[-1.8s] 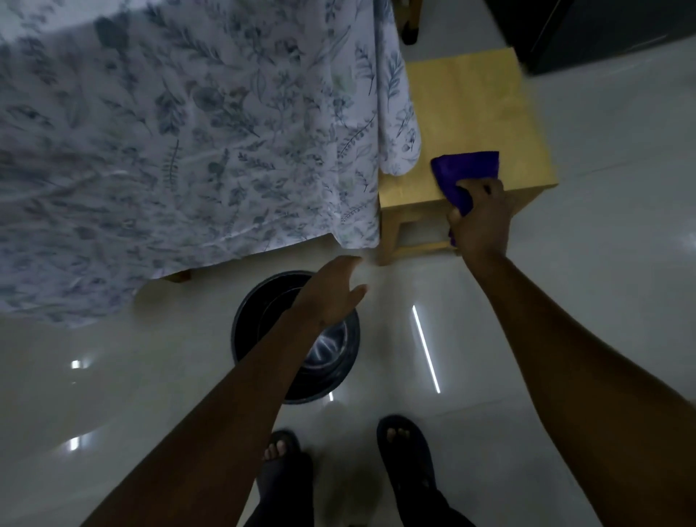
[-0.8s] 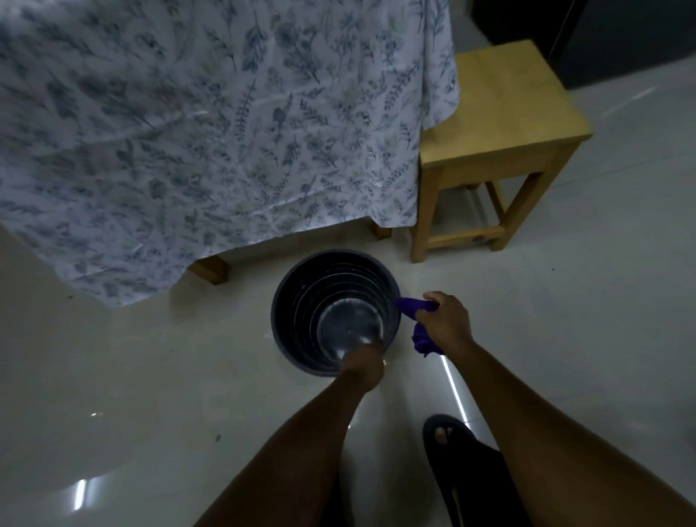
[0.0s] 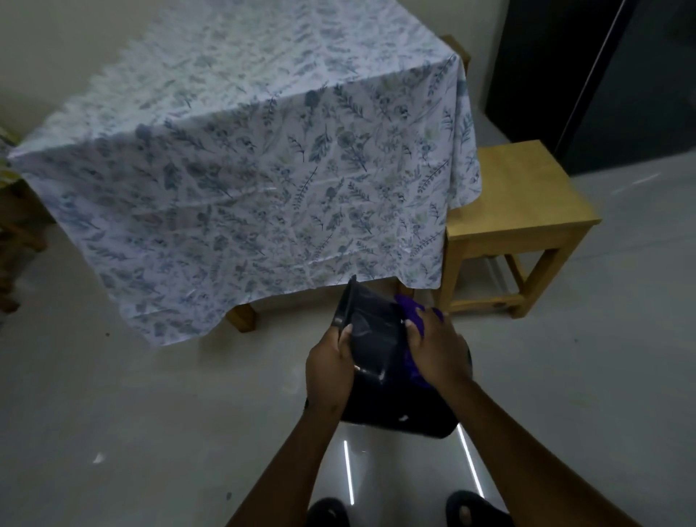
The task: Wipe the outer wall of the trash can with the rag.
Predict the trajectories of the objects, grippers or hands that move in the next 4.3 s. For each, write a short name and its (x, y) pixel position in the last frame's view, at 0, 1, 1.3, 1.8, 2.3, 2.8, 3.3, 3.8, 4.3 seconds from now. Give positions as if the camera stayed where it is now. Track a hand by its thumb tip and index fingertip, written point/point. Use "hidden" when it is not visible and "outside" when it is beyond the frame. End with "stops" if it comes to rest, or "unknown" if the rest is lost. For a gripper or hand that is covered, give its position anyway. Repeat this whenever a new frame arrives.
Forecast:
purple rag: (413, 331) (397, 381) (397, 392) (394, 388) (390, 398) (387, 403) (383, 396) (377, 385) (385, 387)
black plastic trash can: (386, 364) (363, 396) (370, 408) (370, 408) (374, 409) stops
left hand: (345, 324)/(351, 348) (349, 357)/(348, 373) (351, 367)/(347, 379) (358, 365)/(351, 379) (347, 364)/(340, 382) (349, 358)/(341, 372) (346, 353)/(339, 363) (343, 354)/(339, 366) (346, 350)/(341, 358)
right hand: (411, 320)/(420, 309) (391, 374)/(401, 363) (378, 390)/(390, 378) (379, 387)/(389, 374) (374, 397)/(380, 380) (365, 419)/(372, 395) (363, 405)/(368, 381) (358, 390)/(362, 370) (369, 382)/(376, 365)

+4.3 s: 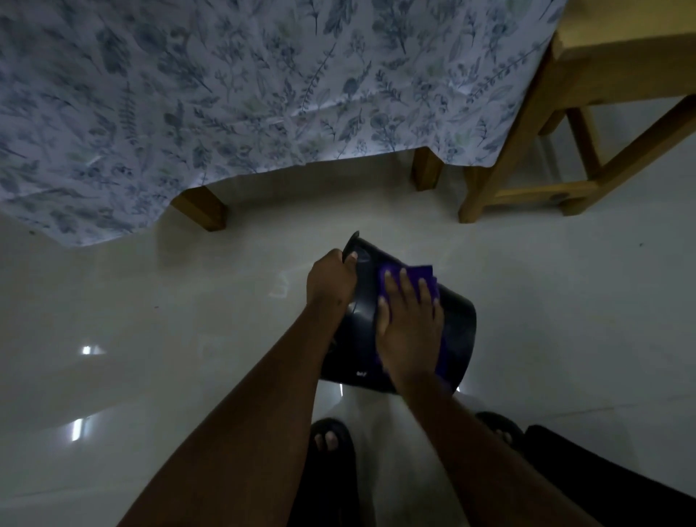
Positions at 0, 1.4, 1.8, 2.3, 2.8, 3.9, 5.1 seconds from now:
purple rag: (409, 299) (413, 260) (408, 294) (407, 281) (421, 278) (428, 272) (412, 279)
black plastic trash can: (391, 321) (394, 298) (400, 282) (404, 281) (408, 282) (396, 283) (392, 283)
left hand: (353, 248)/(345, 260) (364, 225)/(364, 235) (361, 230)/(359, 249) (367, 225)/(365, 245) (370, 219)/(369, 239) (363, 206)/(357, 224) (356, 225)/(354, 243)
right hand: (388, 293)/(396, 270) (408, 256)/(415, 236) (387, 311)/(388, 278) (382, 297)/(386, 268) (398, 280)/(407, 257) (404, 280)/(413, 257) (386, 295)/(396, 267)

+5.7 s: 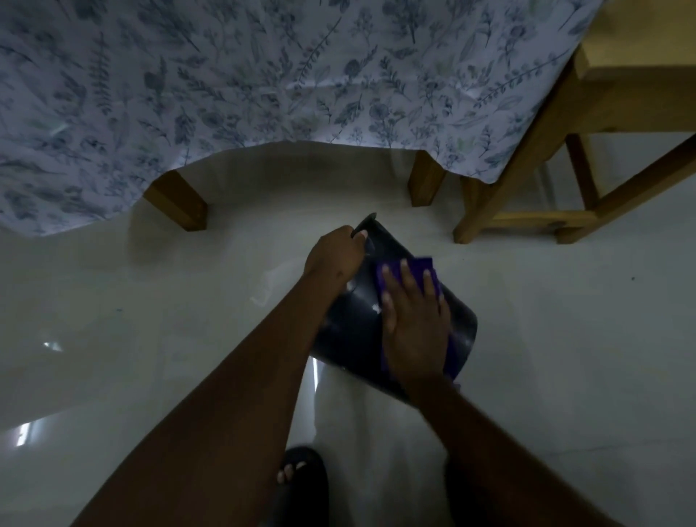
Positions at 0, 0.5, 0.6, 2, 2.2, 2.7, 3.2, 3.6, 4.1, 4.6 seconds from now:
purple rag: (408, 288) (412, 294) (408, 275) (398, 270) (384, 322) (388, 341) (394, 336) (413, 279) (413, 271) (391, 297)
black plastic trash can: (386, 313) (380, 322) (375, 313) (371, 321) (371, 325) (371, 331) (377, 326) (375, 307) (378, 304) (363, 332)
left hand: (360, 226)/(353, 242) (370, 238)/(363, 244) (357, 246)/(352, 242) (351, 229)/(347, 241) (349, 241)/(347, 251) (345, 245)/(341, 258) (351, 237)/(347, 253) (327, 252)/(323, 273) (351, 223)/(342, 247) (332, 243)/(328, 266)
right hand: (386, 295)/(386, 268) (401, 292)/(402, 268) (414, 267)/(411, 251) (403, 270)/(397, 262) (362, 342)/(361, 310) (358, 355)/(365, 317) (360, 352)/(375, 316) (399, 280)/(414, 256) (402, 281)/(410, 257) (390, 249)/(387, 246)

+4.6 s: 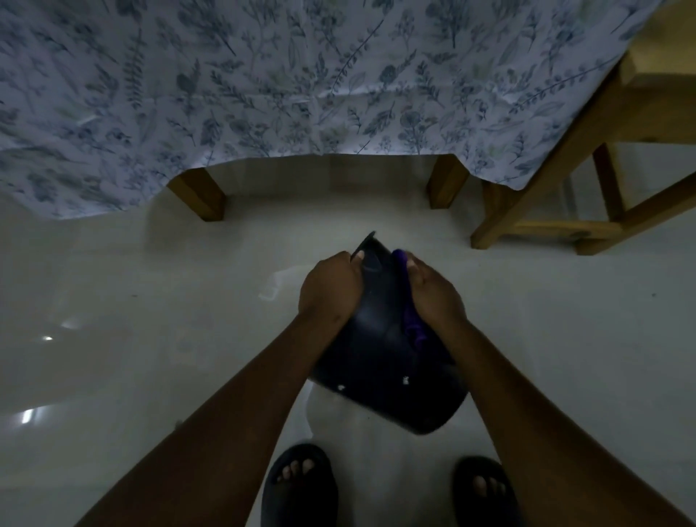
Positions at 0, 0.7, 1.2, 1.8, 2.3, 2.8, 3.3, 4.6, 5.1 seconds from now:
purple rag: (411, 304) (430, 319) (416, 321) (436, 306) (410, 312) (422, 298) (420, 289) (419, 271) (413, 290)
black plastic trash can: (383, 339) (382, 333) (376, 335) (382, 328) (386, 334) (386, 326) (385, 328) (389, 322) (386, 321)
left hand: (356, 246)/(350, 269) (367, 241)/(360, 257) (360, 247)/(352, 263) (369, 255)/(371, 255) (373, 244)/(375, 255) (375, 236)/(377, 249) (371, 231)/(372, 244) (379, 225)/(372, 248) (370, 230)/(364, 251)
right hand: (414, 256)/(409, 253) (405, 322)/(414, 294) (386, 333)/(396, 302) (418, 313)/(423, 283) (400, 314)/(401, 281) (406, 302)/(409, 274) (411, 290)/(415, 265) (429, 262)/(430, 247) (422, 270)/(425, 254)

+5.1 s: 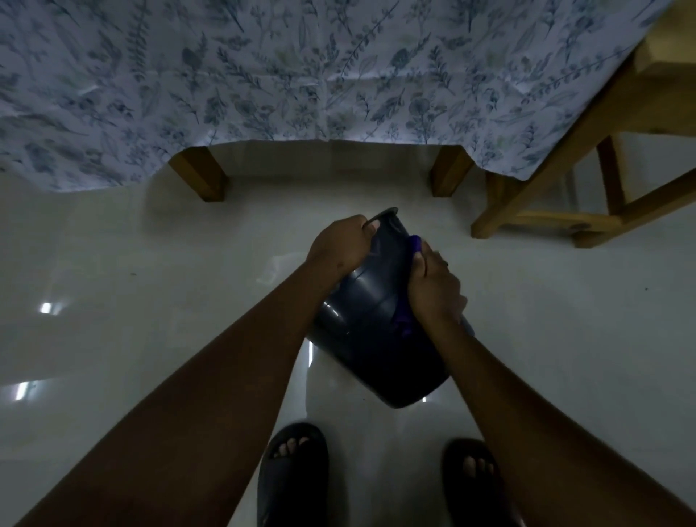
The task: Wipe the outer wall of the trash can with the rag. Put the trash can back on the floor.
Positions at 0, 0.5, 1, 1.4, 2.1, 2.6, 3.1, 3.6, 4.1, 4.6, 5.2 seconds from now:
purple rag: (410, 283) (402, 305) (408, 285) (396, 315) (408, 292) (416, 290) (401, 307) (391, 333) (381, 347) (397, 320) (492, 255)
black plastic trash can: (383, 312) (365, 323) (376, 317) (382, 321) (376, 315) (377, 316) (378, 320) (379, 314) (387, 308) (386, 316) (374, 230)
left hand: (372, 222)/(364, 242) (351, 248)/(351, 249) (366, 244)/(363, 249) (374, 237)/(370, 248) (365, 232)/(358, 247) (359, 237)/(357, 249) (357, 242)/(353, 254) (360, 242)/(356, 253) (366, 234)/(361, 248) (367, 237)/(362, 254) (384, 310)/(404, 294)
right hand: (420, 263)/(424, 248) (408, 264)/(408, 259) (409, 278)/(412, 255) (377, 328)/(370, 296) (416, 275)/(420, 255) (404, 278)/(406, 256) (406, 271)/(411, 251) (364, 339)/(368, 302) (354, 390)/(346, 343) (383, 310)/(402, 270) (497, 258)/(510, 211)

